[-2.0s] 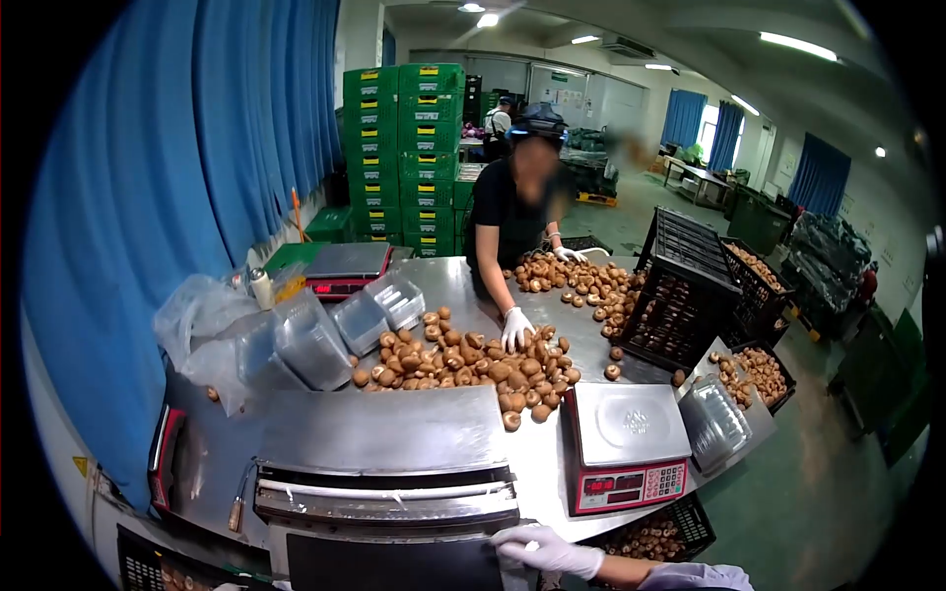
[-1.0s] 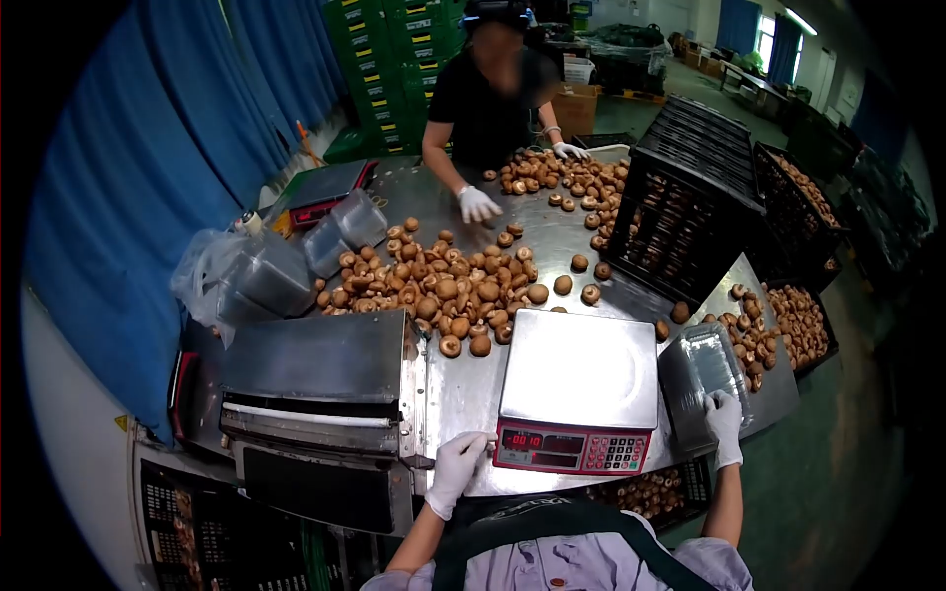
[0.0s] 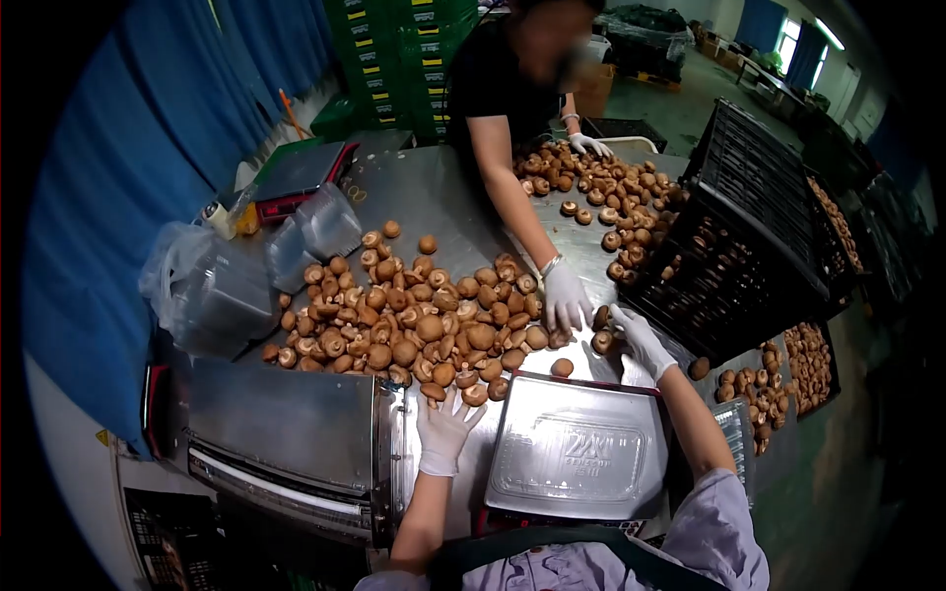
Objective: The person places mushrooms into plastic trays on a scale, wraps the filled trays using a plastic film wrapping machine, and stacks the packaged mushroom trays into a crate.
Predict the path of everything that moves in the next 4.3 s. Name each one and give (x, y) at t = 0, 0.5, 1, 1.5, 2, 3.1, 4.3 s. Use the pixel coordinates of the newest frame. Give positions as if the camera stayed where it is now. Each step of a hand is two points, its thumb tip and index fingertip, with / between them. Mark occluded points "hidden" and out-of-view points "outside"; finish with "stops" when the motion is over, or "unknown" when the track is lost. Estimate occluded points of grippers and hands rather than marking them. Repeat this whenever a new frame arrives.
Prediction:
handful of brown mushrooms: hidden (477, 372) (466, 375) (460, 372) (465, 375) (582, 447) (571, 458)
right hand: (608, 305)/(603, 311) (545, 302)/(537, 300) (472, 363)/(463, 320) (458, 365)/(446, 315) (459, 367)/(447, 317) (594, 460)/(622, 425) (620, 481)/(633, 451)

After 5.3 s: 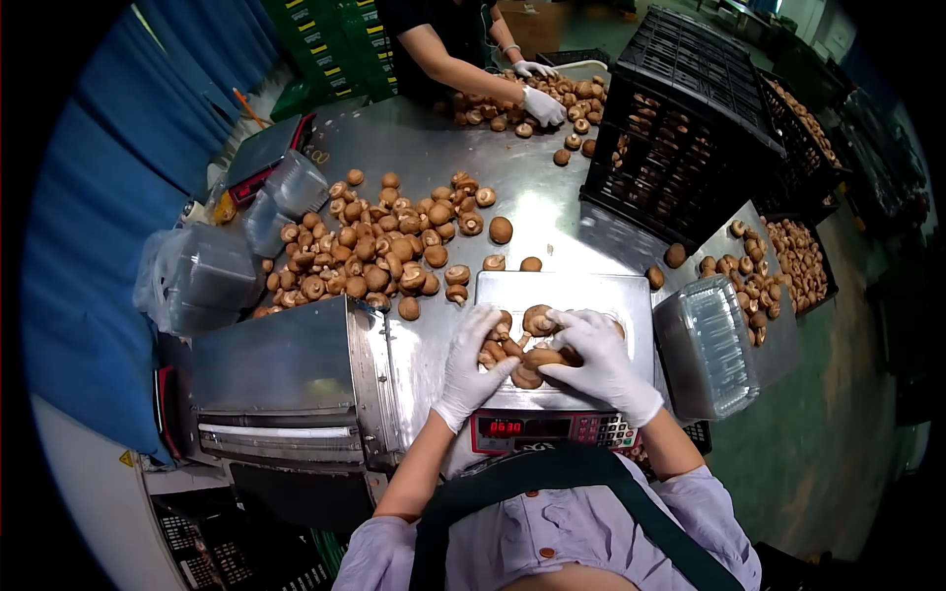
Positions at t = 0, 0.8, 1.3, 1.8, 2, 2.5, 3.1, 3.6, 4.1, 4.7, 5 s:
clear plastic tray: (547, 352) (547, 352) (547, 352) (547, 352) (547, 352) (547, 352) (548, 349) (485, 365) (279, 372) (255, 377) (255, 377)
handful of brown mushrooms: (535, 346) (546, 346) (546, 346) (552, 343) (547, 349) (545, 346) (547, 344) (483, 362) (276, 370) (256, 374) (256, 374)
left hand: (516, 360)/(494, 313) (464, 301)/(460, 278) (456, 287)/(452, 271) (535, 359)/(540, 323) (508, 337)/(510, 311) (419, 316)/(418, 299) (464, 354)/(457, 333) (401, 386)/(395, 363) (239, 390)/(238, 374) (214, 429)/(220, 421) (218, 438)/(225, 433)
right hand: (551, 369)/(561, 347) (662, 414)/(665, 396) (596, 367)/(604, 332) (616, 333)/(617, 306) (587, 342)/(595, 313) (662, 341)/(663, 323) (626, 357)/(629, 355) (572, 370)/(580, 375) (328, 372)/(348, 374) (319, 423)/(316, 409) (330, 447)/(319, 432)

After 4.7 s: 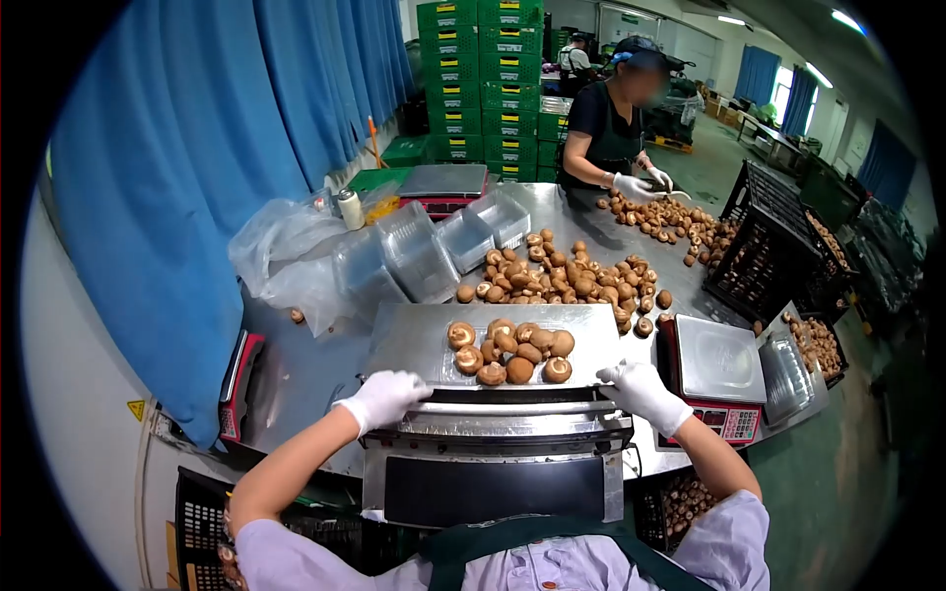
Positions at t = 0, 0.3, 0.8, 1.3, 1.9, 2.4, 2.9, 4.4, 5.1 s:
clear plastic tray: (511, 353) (511, 353) (511, 353) (511, 353) (507, 355) (505, 503) (527, 535) (590, 526) (198, 580)
handful of brown mushrooms: (511, 350) (511, 350) (511, 350) (511, 350) (508, 352) (505, 501) (527, 534) (590, 526) (198, 580)
sheet of clear cling film: (503, 412) (503, 410) (523, 357) (508, 353) (506, 355) (504, 503) (527, 531) (589, 523) (198, 578)
left hand: (414, 402)/(427, 395) (410, 415)/(424, 411) (349, 323)/(351, 324) (440, 326)/(445, 316) (440, 343)/(439, 360) (429, 503)/(434, 520) (460, 550)/(467, 552) (563, 533)/(532, 515) outside
right hand: (602, 390)/(599, 378) (596, 417)/(580, 407) (675, 353)/(675, 364) (571, 329)/(568, 327) (571, 342)/(580, 348) (574, 490)/(575, 491) (588, 528)/(587, 530) (601, 532)/(584, 540) (483, 520)/(479, 526)

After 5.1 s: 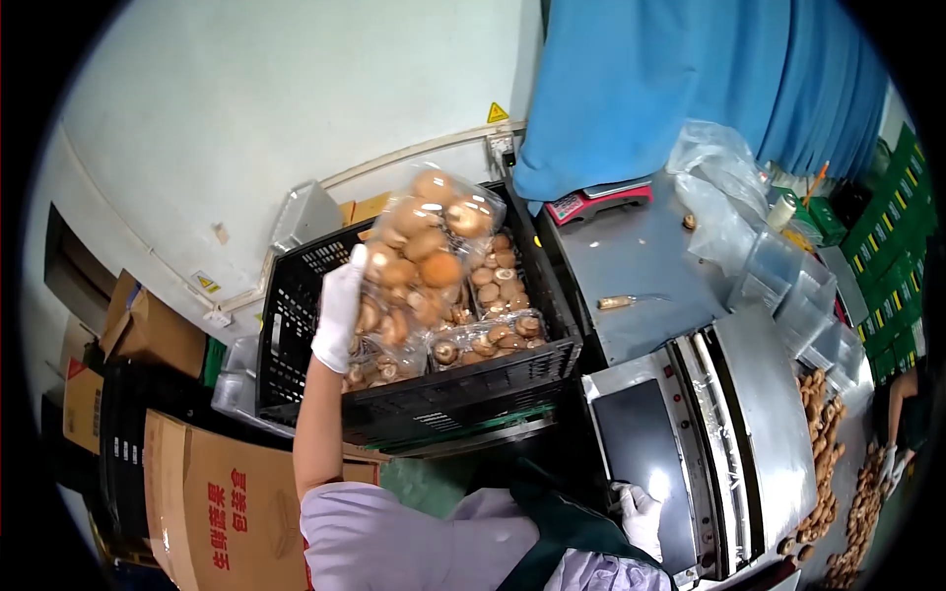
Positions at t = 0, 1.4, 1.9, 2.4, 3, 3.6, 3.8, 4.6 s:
left hand: (360, 249)/(379, 272) (603, 270)/(614, 269) (749, 561)/(742, 563) outside (763, 536)/(748, 533) (794, 502)/(786, 502) (805, 493)/(805, 505) (808, 497)/(803, 507)
right hand: (625, 489)/(615, 488) (677, 547)/(678, 537) unknown

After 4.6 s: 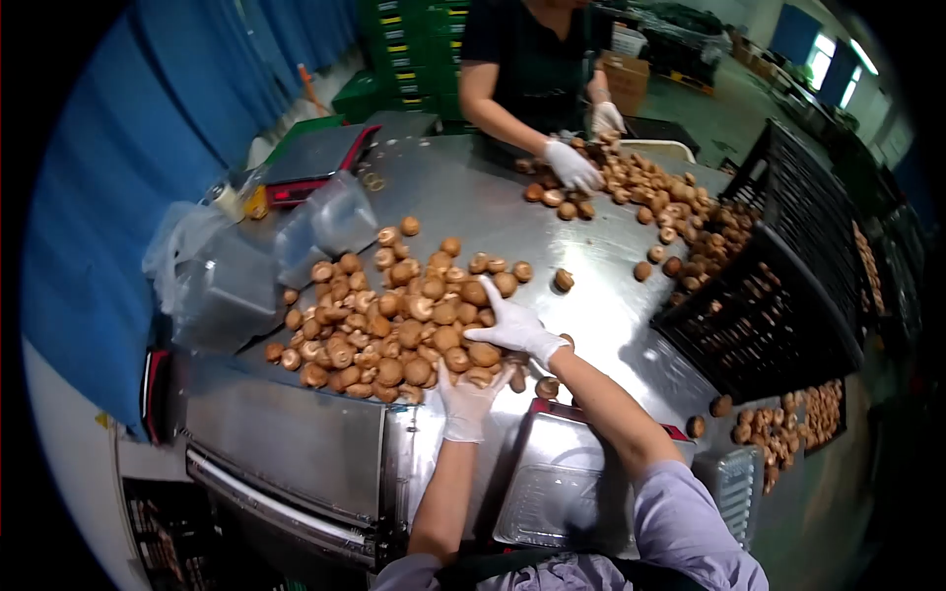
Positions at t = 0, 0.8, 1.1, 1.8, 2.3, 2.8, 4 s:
handful of brown mushrooms: (476, 355) (470, 363) (527, 409) (592, 490) (585, 502) stops
single brown mushroom: hidden hidden hidden outside outside outside (537, 533)
left hand: (437, 356)/(475, 345) (437, 356)/(455, 346) (484, 395)/(518, 378) (580, 489)/(571, 456) (555, 526)/(559, 490) (461, 545)/(453, 524) (511, 501)/(503, 480)
right hand: (467, 337)/(484, 276) (477, 359)/(480, 315) (551, 429)/(568, 358) (614, 513)/(645, 480) (633, 524)/(659, 500) (655, 533)/(678, 513) (646, 509)/(654, 485)

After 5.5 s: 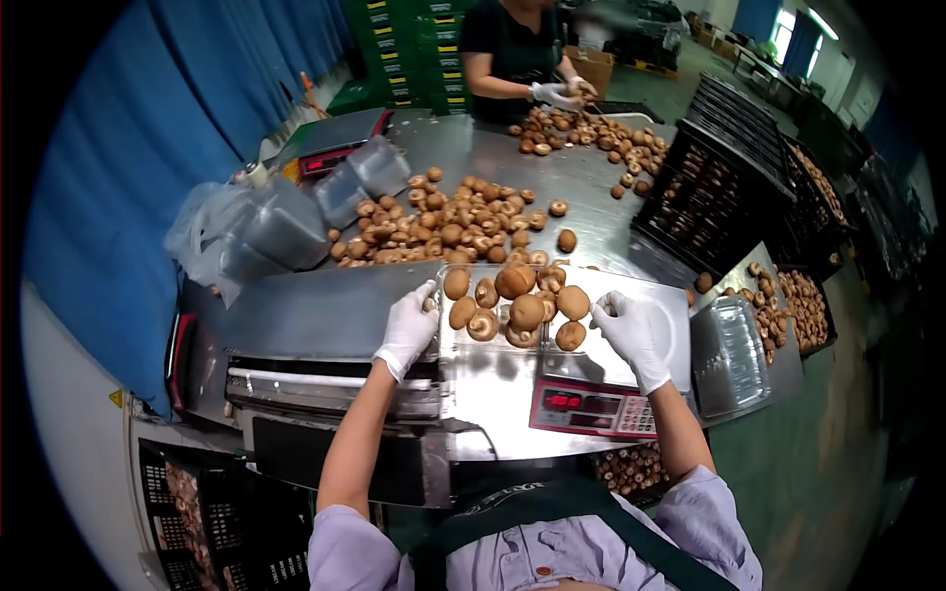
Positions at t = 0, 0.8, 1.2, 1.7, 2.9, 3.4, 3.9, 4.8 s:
clear plastic tray: (516, 309) (316, 324) (316, 324) (316, 324) (302, 341) (325, 464) (373, 497) (275, 522)
handful of brown mushrooms: (516, 304) (315, 320) (315, 320) (315, 320) (301, 338) (323, 461) (371, 495) (272, 522)
sheet of clear cling film: hidden (319, 382) (319, 380) (224, 321) (313, 339) (332, 464) (377, 490) (286, 516)
single brown mushroom: (463, 312) (276, 339) (276, 339) (276, 339) (261, 359) (285, 474) (322, 522) (244, 540)
left hand: (431, 309)/(432, 283) (257, 328)/(265, 313) (255, 387)/(260, 379) (138, 289)/(155, 296) (251, 336)/(258, 353) (272, 447)/(272, 456) (332, 513)/(341, 510) (240, 467)/(262, 466)
right hand: (591, 306)/(595, 317) (379, 338)/(395, 334) (392, 404)/(378, 390) (320, 293)/(319, 297) (359, 345)/(373, 355) (385, 454)/(397, 456) (422, 480)/(411, 486) (274, 531)/(281, 521)

